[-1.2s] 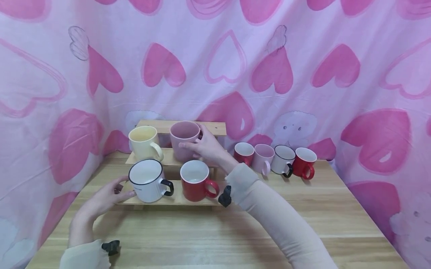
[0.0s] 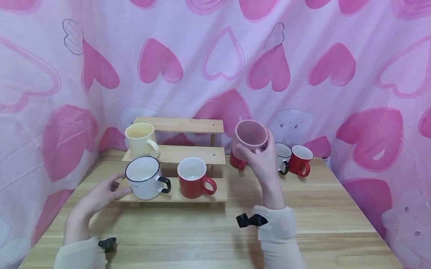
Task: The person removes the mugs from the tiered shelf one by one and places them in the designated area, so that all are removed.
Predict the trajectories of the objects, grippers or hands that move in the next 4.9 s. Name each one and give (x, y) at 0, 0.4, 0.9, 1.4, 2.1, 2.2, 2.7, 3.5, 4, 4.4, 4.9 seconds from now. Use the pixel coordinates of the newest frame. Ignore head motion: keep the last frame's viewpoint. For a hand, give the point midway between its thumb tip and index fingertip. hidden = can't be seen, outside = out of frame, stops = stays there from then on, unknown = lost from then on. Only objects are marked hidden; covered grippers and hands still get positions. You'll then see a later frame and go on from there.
large mauve pink mug: (250, 140) (254, 155) (252, 167) (248, 171) (246, 173) (246, 173) (250, 174) stops
right hand: (250, 136) (254, 152) (252, 165) (250, 167) (248, 171) (248, 170) (252, 165) (220, 145) (170, 129) (149, 128) (137, 139)

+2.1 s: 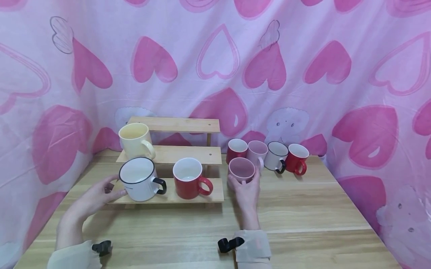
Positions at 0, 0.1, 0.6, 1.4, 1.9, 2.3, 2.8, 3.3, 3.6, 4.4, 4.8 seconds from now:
pale yellow mug: (135, 140) (135, 140) (135, 140) (135, 140) (135, 140) (135, 140) (134, 140) (134, 140) (135, 139) (149, 136) (180, 132)
right hand: (244, 171) (245, 170) (248, 165) (216, 145) (164, 129) (143, 128) (131, 140) (132, 140) (132, 138) (148, 131) (180, 127)

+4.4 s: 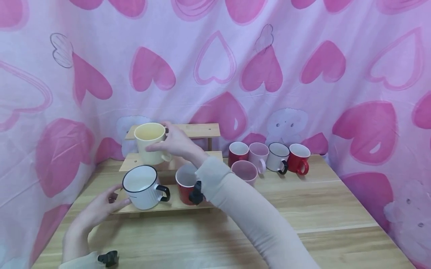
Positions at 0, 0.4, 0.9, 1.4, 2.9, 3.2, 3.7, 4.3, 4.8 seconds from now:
pale yellow mug: (151, 143) (182, 138) (227, 138) (265, 150) (269, 181) (270, 182) (269, 182) (267, 187) (267, 187)
right hand: (149, 138) (181, 133) (226, 135) (263, 147) (271, 176) (270, 178) (269, 178) (273, 172) (271, 165)

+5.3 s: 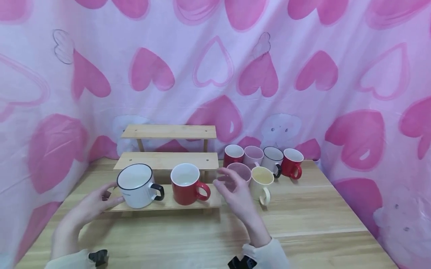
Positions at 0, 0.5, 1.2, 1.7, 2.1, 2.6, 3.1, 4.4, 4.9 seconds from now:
large red mug with white inside: (185, 184) (185, 183) (185, 183) (188, 183) (203, 172) (249, 162) (292, 164) (287, 183) (285, 185)
right hand: (216, 178) (192, 182) (188, 181) (191, 181) (208, 171) (254, 161) (296, 164) (293, 180) (290, 182)

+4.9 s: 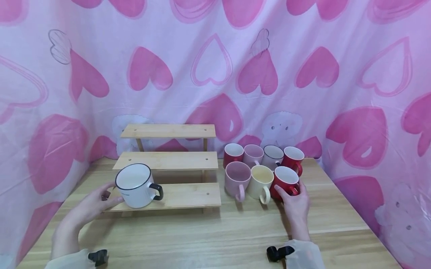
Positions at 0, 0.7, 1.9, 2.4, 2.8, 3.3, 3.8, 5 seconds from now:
large white mug with black rim and handle: (135, 185) (135, 185) (135, 185) (135, 185) (135, 185) (135, 185) (135, 186) (159, 171)
right hand: (290, 181) (289, 183) (264, 158) (211, 166) (179, 177) (148, 187) (153, 190) (173, 180)

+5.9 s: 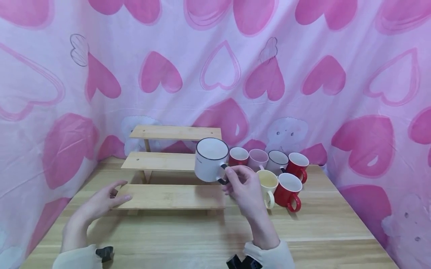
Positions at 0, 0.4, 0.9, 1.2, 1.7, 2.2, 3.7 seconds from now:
large white mug with black rim and handle: (211, 160) (230, 160) (259, 163) (276, 165) (294, 169) (304, 175) (313, 191)
right hand: (225, 172) (243, 172) (275, 176) (292, 178) (311, 181) (324, 188) (327, 203)

